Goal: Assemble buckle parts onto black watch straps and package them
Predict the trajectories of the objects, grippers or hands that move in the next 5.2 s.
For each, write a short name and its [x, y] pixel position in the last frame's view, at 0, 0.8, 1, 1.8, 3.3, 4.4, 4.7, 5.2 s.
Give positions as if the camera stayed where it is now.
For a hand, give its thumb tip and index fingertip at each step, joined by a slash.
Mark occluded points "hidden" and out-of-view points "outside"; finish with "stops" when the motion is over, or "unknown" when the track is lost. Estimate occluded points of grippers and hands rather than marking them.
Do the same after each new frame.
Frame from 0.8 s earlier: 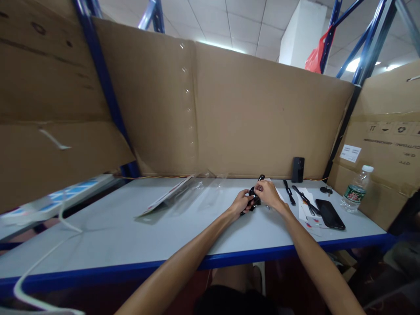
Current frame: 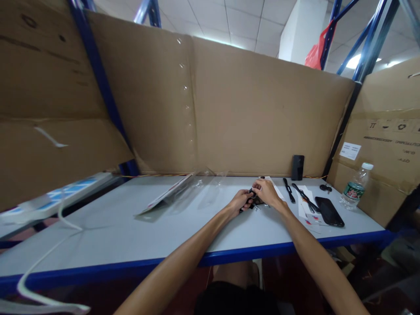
black watch with strap: [251, 196] [251, 196] [249, 190] [248, 188] [252, 186] [253, 183] stops
left hand: [255, 194]/[252, 195] [256, 192]/[252, 196] [251, 188]/[248, 192] [247, 187]/[249, 192] [254, 185]/[252, 191] stops
right hand: [254, 188]/[253, 189] [254, 184]/[253, 185] [265, 175]/[265, 177] [257, 199]/[265, 198] [255, 186]/[258, 189] [257, 182]/[258, 184] stops

